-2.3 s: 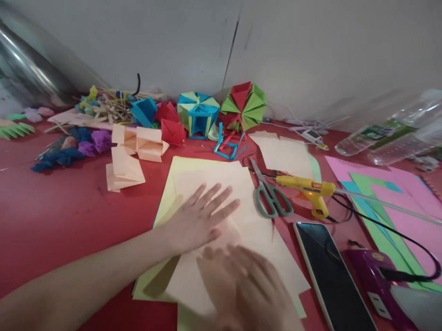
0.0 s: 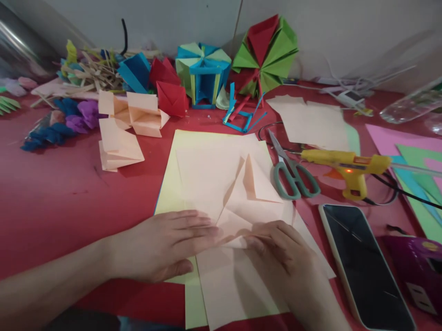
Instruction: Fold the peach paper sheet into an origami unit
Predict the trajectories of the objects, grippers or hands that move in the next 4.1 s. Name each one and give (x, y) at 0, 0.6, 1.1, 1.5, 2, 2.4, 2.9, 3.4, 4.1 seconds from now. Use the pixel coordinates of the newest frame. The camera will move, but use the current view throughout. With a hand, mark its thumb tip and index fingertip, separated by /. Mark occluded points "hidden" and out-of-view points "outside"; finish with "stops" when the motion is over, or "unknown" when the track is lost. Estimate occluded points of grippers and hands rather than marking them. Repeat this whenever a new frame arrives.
left hand: (194, 267)/(219, 238) (197, 308)/(223, 247) (196, 305)/(219, 245) (196, 306)/(220, 246) unknown
right hand: (251, 237)/(244, 236) (247, 231)/(246, 234) (247, 230)/(245, 230) (247, 228)/(245, 229) (247, 227)/(244, 229) (248, 227)/(245, 229) (268, 235)/(268, 228) (263, 225)/(261, 223) (263, 222)/(260, 222)

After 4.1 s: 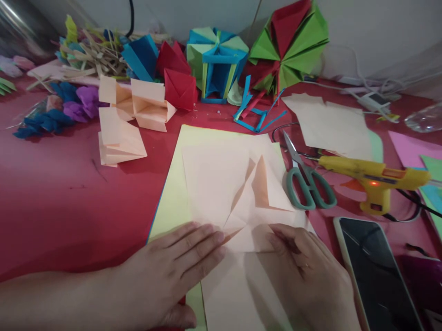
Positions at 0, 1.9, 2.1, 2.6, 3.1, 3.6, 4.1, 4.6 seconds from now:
left hand: (198, 318)/(224, 253) (249, 297)/(260, 270) (247, 295)/(260, 270) (247, 296)/(260, 272) (249, 298)/(256, 276) (247, 298)/(257, 278) stops
right hand: (275, 235)/(269, 233) (269, 246)/(261, 234) (267, 243)/(260, 232) (268, 246)/(258, 232) (269, 243)/(261, 231) (265, 241)/(259, 231) (269, 236)/(260, 228) (271, 238)/(263, 226)

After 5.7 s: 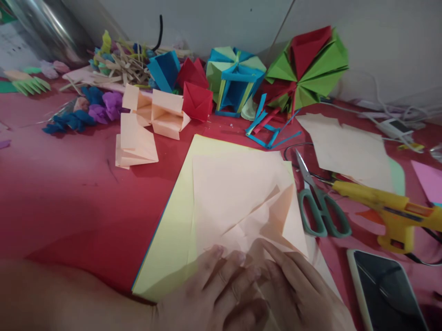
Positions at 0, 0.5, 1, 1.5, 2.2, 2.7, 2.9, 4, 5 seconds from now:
left hand: (243, 328)/(261, 301) (245, 327)/(261, 301) (243, 328)/(260, 301) (241, 325)/(261, 301) (243, 326)/(267, 300) (245, 329)/(265, 306) (246, 329)/(264, 303) (244, 320)/(261, 297) (247, 319)/(259, 298)
right hand: (269, 267)/(261, 242) (271, 266)/(264, 244) (271, 265)/(263, 243) (270, 268)/(264, 245) (268, 267)/(274, 234) (273, 260)/(274, 231) (270, 266)/(263, 236) (270, 266)/(258, 238) (270, 266)/(257, 237)

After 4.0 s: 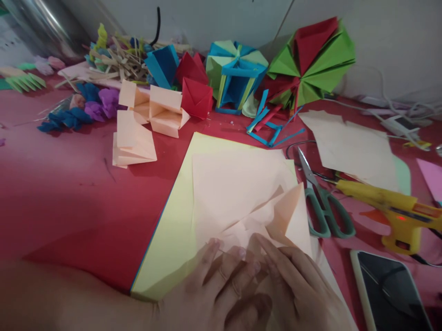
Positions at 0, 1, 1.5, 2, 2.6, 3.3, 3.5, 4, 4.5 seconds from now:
left hand: (245, 323)/(262, 299) (247, 322)/(260, 300) (247, 322)/(258, 300) (249, 327)/(262, 301) outside/(278, 320) (246, 316)/(258, 290) (244, 317)/(255, 291) (241, 316)/(258, 293) (239, 319)/(255, 292)

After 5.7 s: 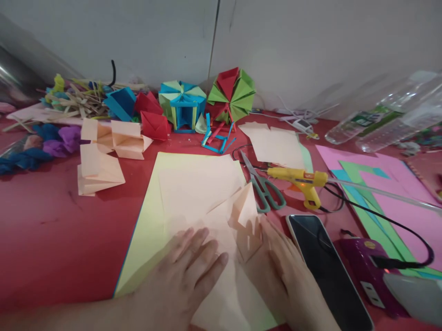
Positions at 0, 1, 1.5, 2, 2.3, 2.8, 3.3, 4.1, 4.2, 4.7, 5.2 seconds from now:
peach origami paper: (229, 230) (224, 250) (216, 254) (213, 253) (213, 254) (213, 257) (211, 253) (210, 257) (209, 255) (207, 250) (205, 253)
left hand: outside/(226, 258) (212, 279)/(223, 239) (209, 293)/(215, 219) (209, 290)/(211, 207) (208, 292)/(215, 214) (216, 289)/(225, 232) (219, 277)/(222, 216) (209, 260)/(210, 218) (208, 259)/(206, 222) (203, 241)/(206, 217) (198, 235)/(204, 212)
right hand: (268, 259)/(261, 224) (254, 239)/(242, 224) (241, 247)/(236, 238) (244, 261)/(230, 239) (237, 264)/(222, 241) (232, 260)/(219, 241) (234, 259)/(218, 240) (240, 252)/(225, 226) (234, 257)/(219, 234) (225, 264)/(215, 239) (226, 263)/(215, 242)

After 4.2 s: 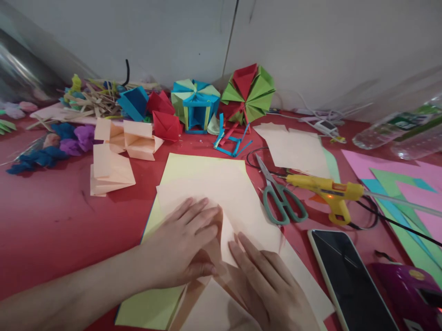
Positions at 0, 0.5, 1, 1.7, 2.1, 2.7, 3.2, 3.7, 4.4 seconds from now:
peach origami paper: (220, 268) (218, 262) (216, 265) (217, 268) (216, 270) (218, 275) (224, 268) (232, 271) (207, 247)
left hand: (219, 273)/(217, 230) (213, 253)/(217, 225) (208, 244)/(214, 219) (221, 266)/(235, 230) (217, 251)/(231, 223) (216, 248)/(229, 225) outside (201, 285)/(215, 276) (208, 317)/(227, 285)
right hand: (249, 275)/(231, 246) (237, 279)/(227, 250) (238, 279)/(227, 254) (237, 279)/(225, 252) (245, 276)/(227, 250) (253, 293)/(236, 265) (274, 312)/(261, 270) outside/(229, 304) (244, 261)/(228, 252)

